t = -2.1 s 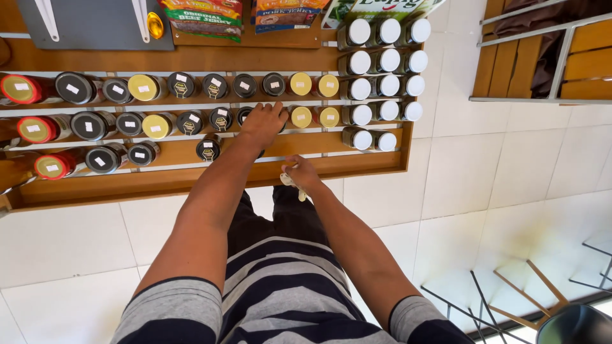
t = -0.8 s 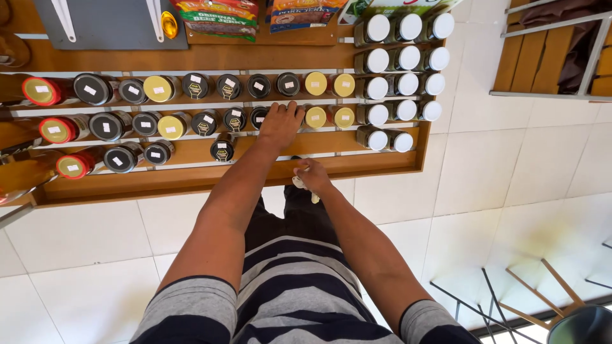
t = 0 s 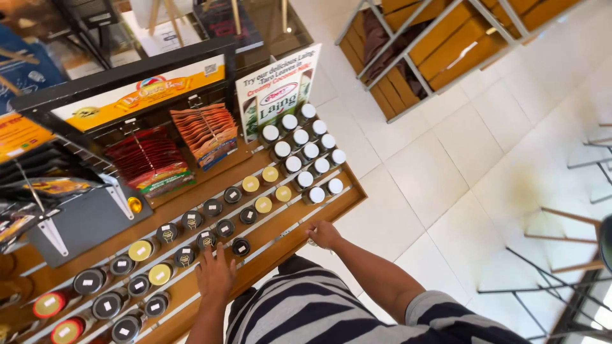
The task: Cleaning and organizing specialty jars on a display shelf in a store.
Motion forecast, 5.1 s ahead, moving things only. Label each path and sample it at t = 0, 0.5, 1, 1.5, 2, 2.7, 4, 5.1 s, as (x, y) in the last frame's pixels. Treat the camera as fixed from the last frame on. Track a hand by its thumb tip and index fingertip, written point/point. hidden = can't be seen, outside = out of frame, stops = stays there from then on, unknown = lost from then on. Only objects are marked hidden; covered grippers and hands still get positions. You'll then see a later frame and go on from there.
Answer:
cream cleaning cloth: (313, 240) (324, 244) (325, 244) (325, 246) stops
black-lidded jar with hexagon seal: (207, 241) (209, 236) (205, 236) (199, 244) (198, 246) (191, 254) stops
left hand: (233, 262)/(218, 243) (222, 252)/(213, 230) (211, 250)/(205, 225) (203, 250)/(203, 234) (188, 257)/(185, 238) (206, 255)/(200, 235) (192, 254)/(184, 237) (205, 267)/(190, 245)
right hand: (307, 232)/(310, 233) (320, 240)/(323, 241) (320, 240)/(324, 241) (321, 242)/(325, 242) (318, 245)/(321, 245) (324, 241)/(325, 240) stops

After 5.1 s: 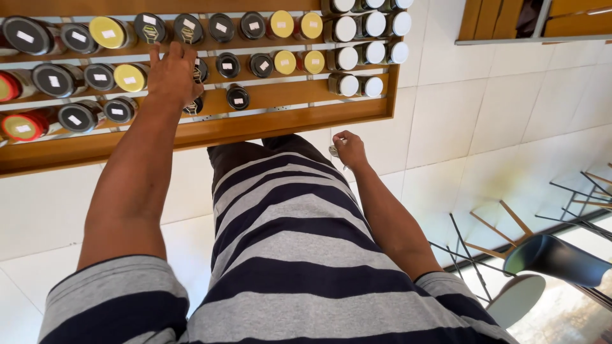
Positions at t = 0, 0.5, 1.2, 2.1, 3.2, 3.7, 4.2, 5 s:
cream cleaning cloth: (335, 149) (305, 111) (323, 134) (321, 136) (303, 117) (263, 53) (257, 29) outside
black-lidded jar with red label: (228, 65) (228, 65) (228, 65) (228, 65) (228, 65) (243, 68) (252, 57) outside
black-lidded jar with hexagon seal: (196, 71) (183, 66) (198, 65) hidden hidden (203, 79) stops
left hand: (201, 93)/(193, 56) (189, 81)/(173, 36) (205, 88)/(201, 52) (231, 83)/(216, 51) (233, 76)/(241, 56) (234, 75)/(241, 59) (254, 81)/(245, 48) outside
right hand: (335, 138)/(336, 140) (302, 96)/(306, 95) (321, 121)/(325, 119) (317, 126)/(321, 124) (300, 110)/(303, 111) (271, 67)/(264, 45) (261, 40)/(261, 17) outside

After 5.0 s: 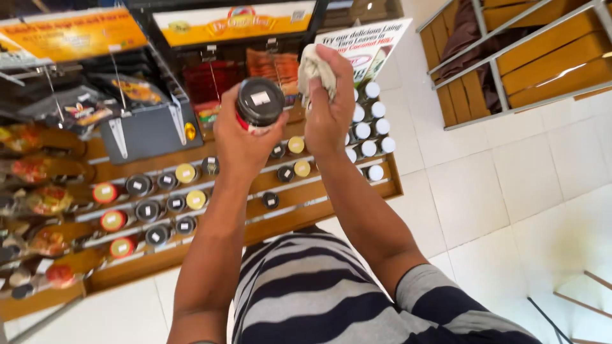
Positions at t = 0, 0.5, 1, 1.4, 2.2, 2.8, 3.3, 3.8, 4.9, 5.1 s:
cream cleaning cloth: (315, 73) (254, 112) (269, 110) (263, 160) (293, 86) (235, 117) (278, 122) (290, 146) (298, 210) (295, 212)
black-lidded jar with red label: (259, 104) (229, 103) (232, 91) (224, 106) (257, 64) (265, 67) (279, 85) (274, 121) (268, 182) (270, 184)
left hand: (285, 113)/(251, 85) (241, 130)/(237, 96) (239, 100)/(235, 78) (230, 110)/(216, 82) (283, 61)/(257, 48) (295, 65)/(264, 51) (278, 76)/(267, 50) (282, 135)/(265, 122) (270, 194)/(266, 176) (272, 194)/(268, 176)
right hand: (314, 77)/(318, 52) (266, 137)/(260, 103) (259, 144)/(269, 112) (270, 126)/(257, 107) (292, 72)/(283, 63) (287, 68)/(268, 72) (291, 77)/(277, 77) (284, 107)/(276, 117) (291, 203)/(291, 202) (286, 206)/(287, 204)

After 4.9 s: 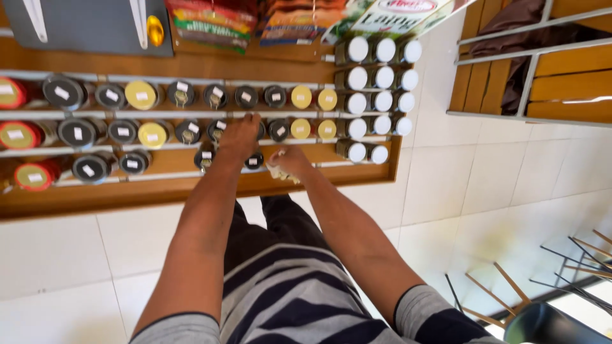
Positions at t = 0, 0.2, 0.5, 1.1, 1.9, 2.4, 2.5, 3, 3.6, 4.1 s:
cream cleaning cloth: (279, 171) (275, 172) (273, 168) (272, 165) (266, 167) (266, 161) (264, 160) (285, 137) (301, 150) (299, 169)
black-lidded jar with red label: (246, 97) (246, 97) (246, 97) (246, 97) (246, 97) (251, 99) (253, 100) (259, 93) (321, 139) (302, 149)
left hand: (252, 145)/(254, 122) (255, 146)/(256, 122) (261, 150)/(259, 125) (261, 149)/(259, 123) (248, 110)/(255, 89) (245, 110)/(252, 95) (247, 115)/(252, 93) (255, 112)/(254, 81) (317, 162)/(326, 111) (328, 150)/(307, 110)
right hand: (273, 161)/(273, 159) (266, 163)/(268, 160) (263, 159)/(265, 159) (261, 155)/(265, 153) (258, 154)/(262, 153) (259, 152)/(262, 149) (258, 152)/(261, 150) (277, 143)/(282, 132) (319, 111)/(303, 106) (327, 123)/(315, 121)

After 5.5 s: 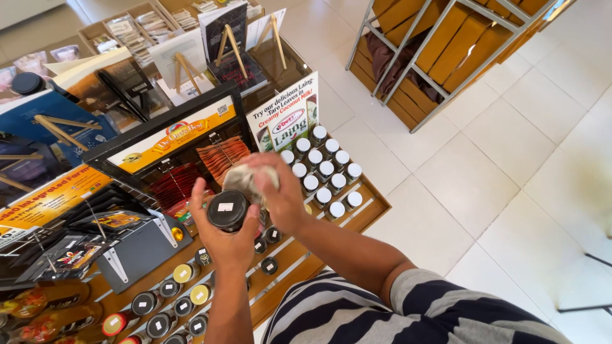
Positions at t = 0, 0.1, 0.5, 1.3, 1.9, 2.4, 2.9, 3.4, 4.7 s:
cream cleaning cloth: (249, 179) (235, 195) (261, 217) (256, 205) (216, 179) (254, 172) (248, 208) (243, 152) (277, 230)
black-lidded jar with red label: (229, 211) (211, 207) (222, 200) (210, 184) (229, 204) (232, 191) (232, 174) (214, 177) (247, 221)
left hand: (254, 207)/(200, 185) (240, 199)/(200, 188) (241, 189)/(195, 181) (215, 175)/(181, 165) (247, 191)/(189, 158) (237, 179)/(203, 173) (234, 181)/(208, 149) (235, 173)/(203, 164) (260, 227)/(245, 217)
right hand: (252, 184)/(243, 174) (248, 207)/(234, 186) (261, 179)/(233, 187) (252, 170)/(234, 171) (234, 201)/(223, 188) (265, 168)/(241, 169) (253, 155)/(234, 160) (246, 157)/(241, 146) (267, 228)/(257, 222)

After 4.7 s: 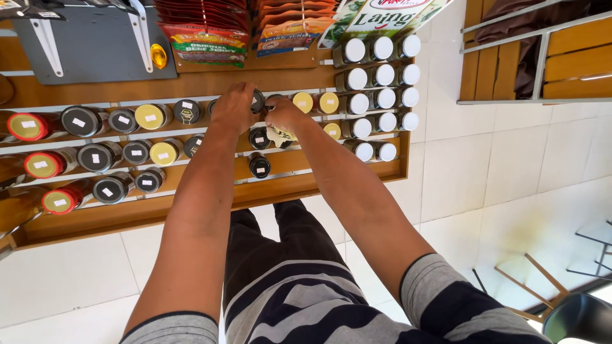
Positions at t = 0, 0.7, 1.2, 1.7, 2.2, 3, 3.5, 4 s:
cream cleaning cloth: (278, 133) (286, 140) (301, 136) (317, 137) (294, 132) (292, 145) (291, 153) (296, 178)
black-lidded jar with red label: (252, 101) (251, 111) stops
left hand: (262, 118)/(251, 92) (252, 130)/(252, 103) (246, 125)/(258, 99) (245, 129)/(259, 100) (269, 160)/(254, 135) (262, 156)/(252, 134) (255, 164)/(245, 145) (271, 180)/(251, 163)
right hand: (270, 124)/(260, 107) (278, 130)/(274, 123) (294, 130)/(295, 126) (281, 158)/(292, 128) (280, 156)/(289, 132) (280, 155)/(289, 132) (287, 155)/(295, 131) (291, 178)/(298, 165)

